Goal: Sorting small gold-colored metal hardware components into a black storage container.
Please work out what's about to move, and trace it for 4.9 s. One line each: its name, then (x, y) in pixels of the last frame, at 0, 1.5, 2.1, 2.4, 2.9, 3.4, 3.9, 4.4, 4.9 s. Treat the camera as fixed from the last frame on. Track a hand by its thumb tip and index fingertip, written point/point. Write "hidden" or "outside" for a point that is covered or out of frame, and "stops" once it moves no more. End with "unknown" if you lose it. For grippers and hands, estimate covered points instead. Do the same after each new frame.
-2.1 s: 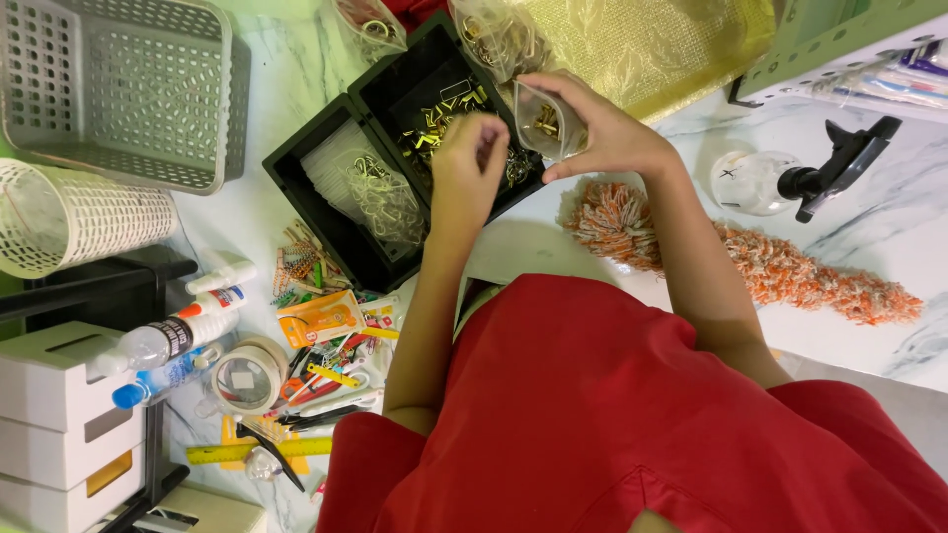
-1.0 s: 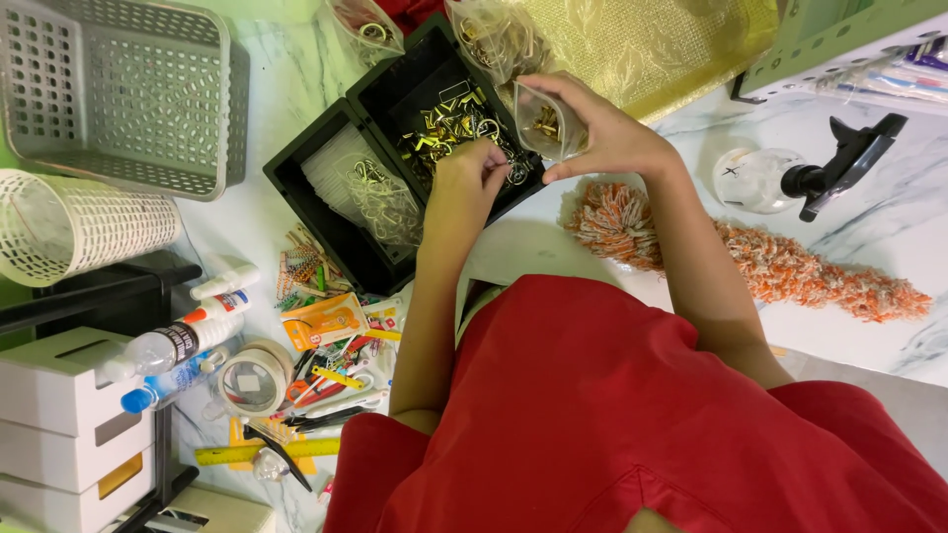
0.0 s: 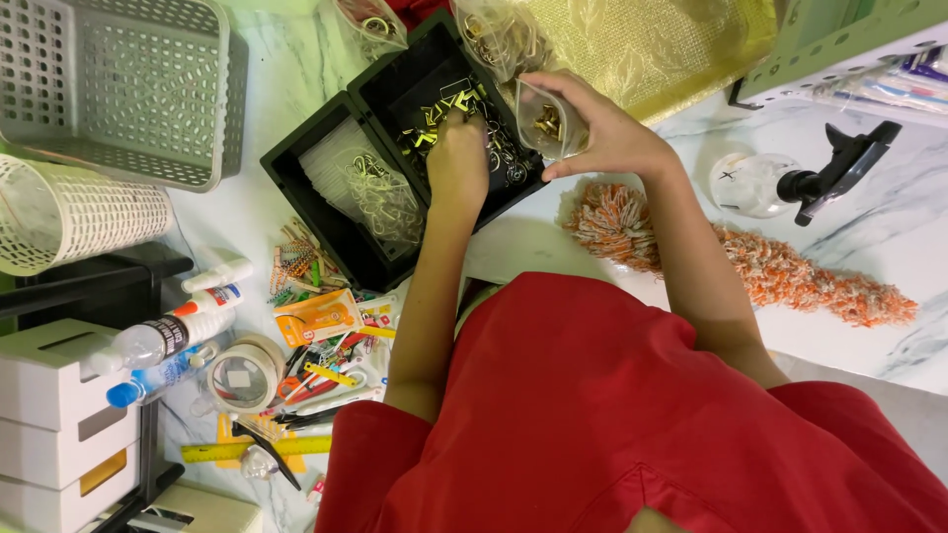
left hand: (478, 141)/(478, 136) (469, 156)/(478, 143) (503, 165)/(495, 150) (491, 166)/(495, 152) (493, 172)/(495, 150) (498, 166)/(497, 148) (541, 139)/(542, 121) (466, 116)/(463, 95) (480, 154)/(479, 131)

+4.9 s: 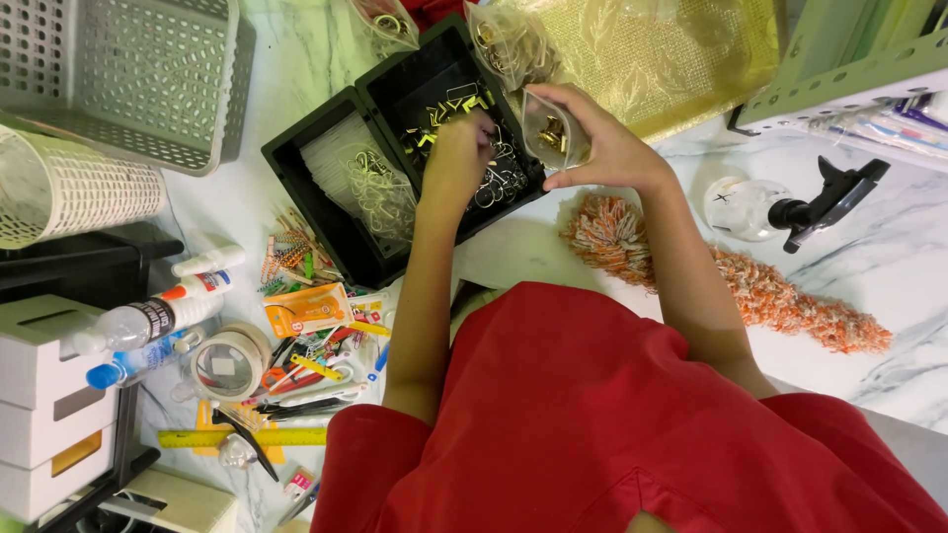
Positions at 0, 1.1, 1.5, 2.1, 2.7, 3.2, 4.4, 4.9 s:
left hand: (488, 153)/(488, 131) (472, 112)/(471, 90) (493, 115)/(492, 106) (555, 124)/(558, 87) (469, 145)/(472, 132) (465, 155)/(474, 144) (503, 139)/(496, 129) (519, 104)/(515, 95)

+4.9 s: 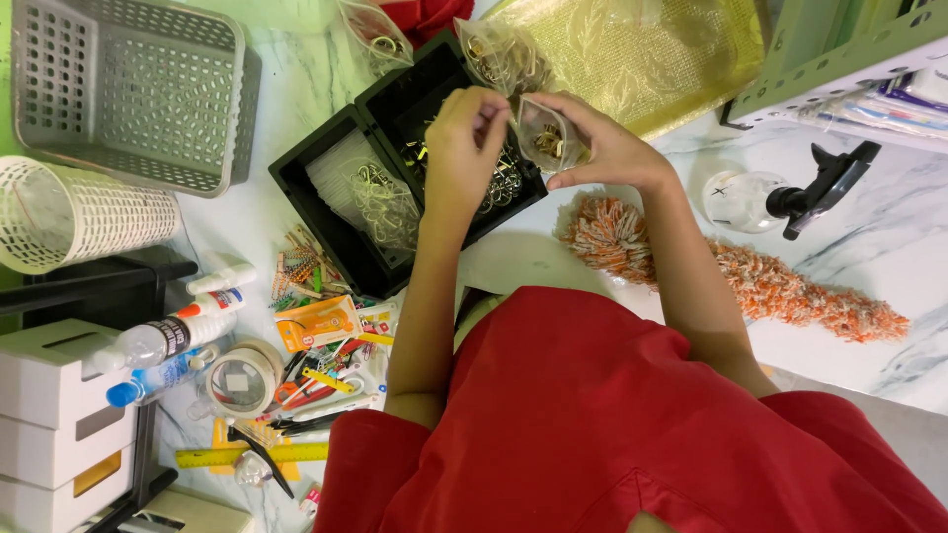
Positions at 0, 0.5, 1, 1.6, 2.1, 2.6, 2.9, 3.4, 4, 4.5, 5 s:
left hand: (504, 113)/(499, 105) (498, 173)/(488, 142) (471, 170)/(475, 146) (540, 137)/(536, 123) (436, 132)/(440, 120) (476, 165)/(478, 138) (465, 150)/(479, 126) (475, 154)/(481, 140) (474, 169)/(471, 157) (483, 174)/(482, 165) (499, 145)/(491, 138)

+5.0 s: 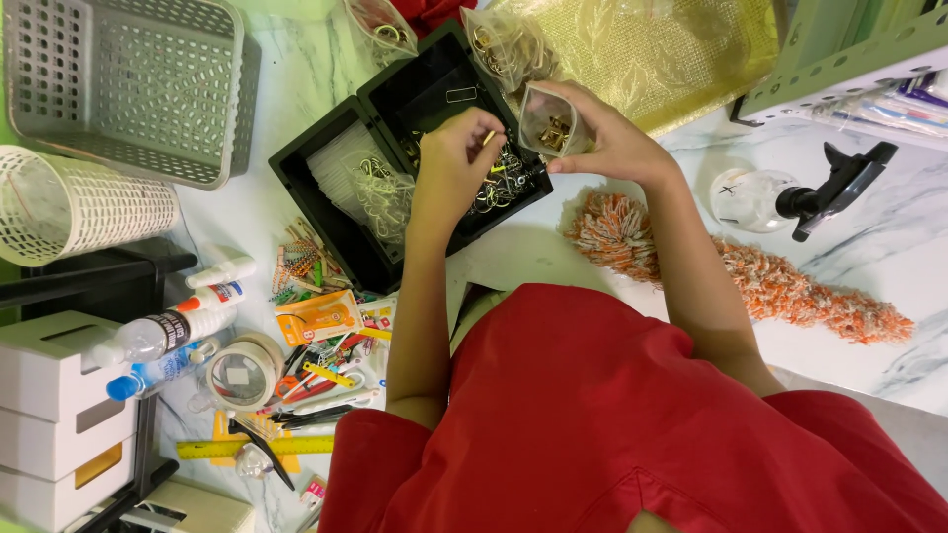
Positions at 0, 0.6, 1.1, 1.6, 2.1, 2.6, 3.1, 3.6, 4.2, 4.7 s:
left hand: (503, 138)/(495, 132) (538, 122)/(538, 110) (493, 173)/(492, 139) (492, 153)/(492, 142) (534, 121)/(533, 101) (480, 128)/(483, 118) (477, 134)/(485, 118) (543, 126)/(544, 104) (477, 175)/(475, 157) (484, 173)/(480, 161)

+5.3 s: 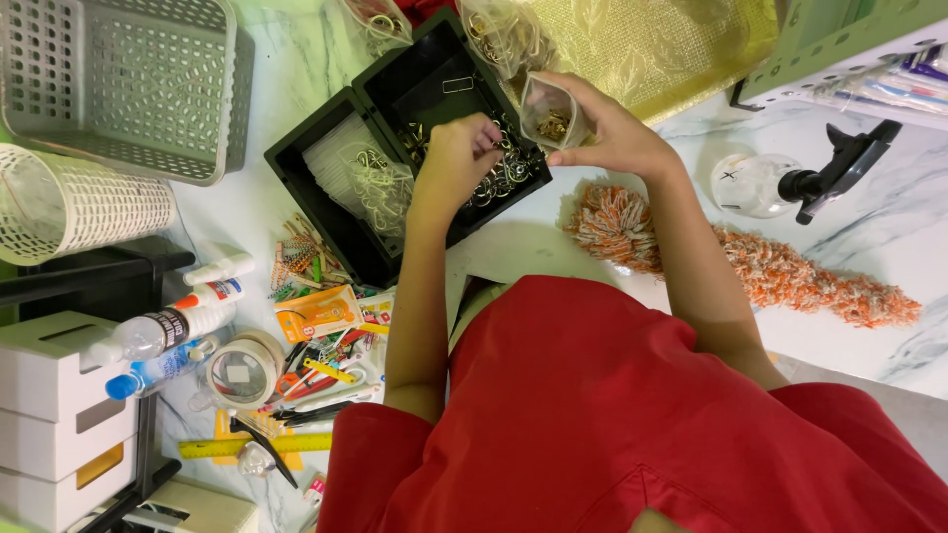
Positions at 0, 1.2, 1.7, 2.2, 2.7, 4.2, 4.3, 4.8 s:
left hand: (498, 156)/(494, 140) (511, 98)/(512, 81) (493, 168)/(488, 145) (499, 165)/(492, 141) (491, 160)/(490, 122) (513, 134)/(505, 121) (527, 121)/(520, 108) (510, 101)/(508, 92)

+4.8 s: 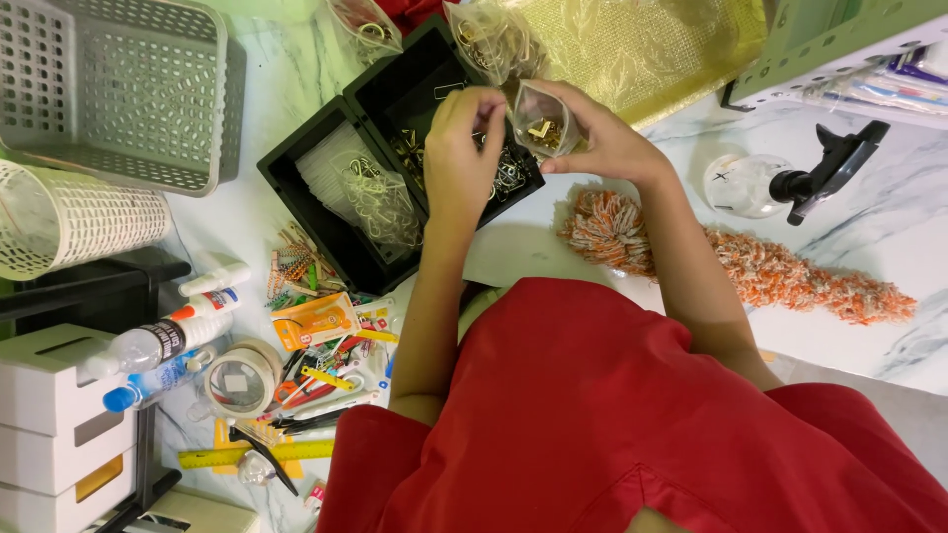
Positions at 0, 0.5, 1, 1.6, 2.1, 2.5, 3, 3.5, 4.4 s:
small clear zip bag of gold hardware: (544, 121) (544, 124) (544, 123) (542, 123) (543, 123) (546, 127) (528, 122) (528, 125) (504, 137)
left hand: (498, 108)/(496, 99) (492, 163)/(479, 137) (495, 172)/(485, 145) (495, 171)/(496, 159) (505, 142)/(498, 133) (518, 121)/(519, 101) (443, 175)/(450, 167) (475, 164)/(473, 158) (471, 122)/(472, 106)
right hand: (542, 177)/(526, 85) (541, 175)/(525, 86) (541, 173)/(526, 85) (540, 174)/(526, 86) (541, 176)/(526, 86) (537, 178)/(521, 86) (528, 177)/(505, 85) (529, 180)/(505, 89) (506, 190)/(477, 93)

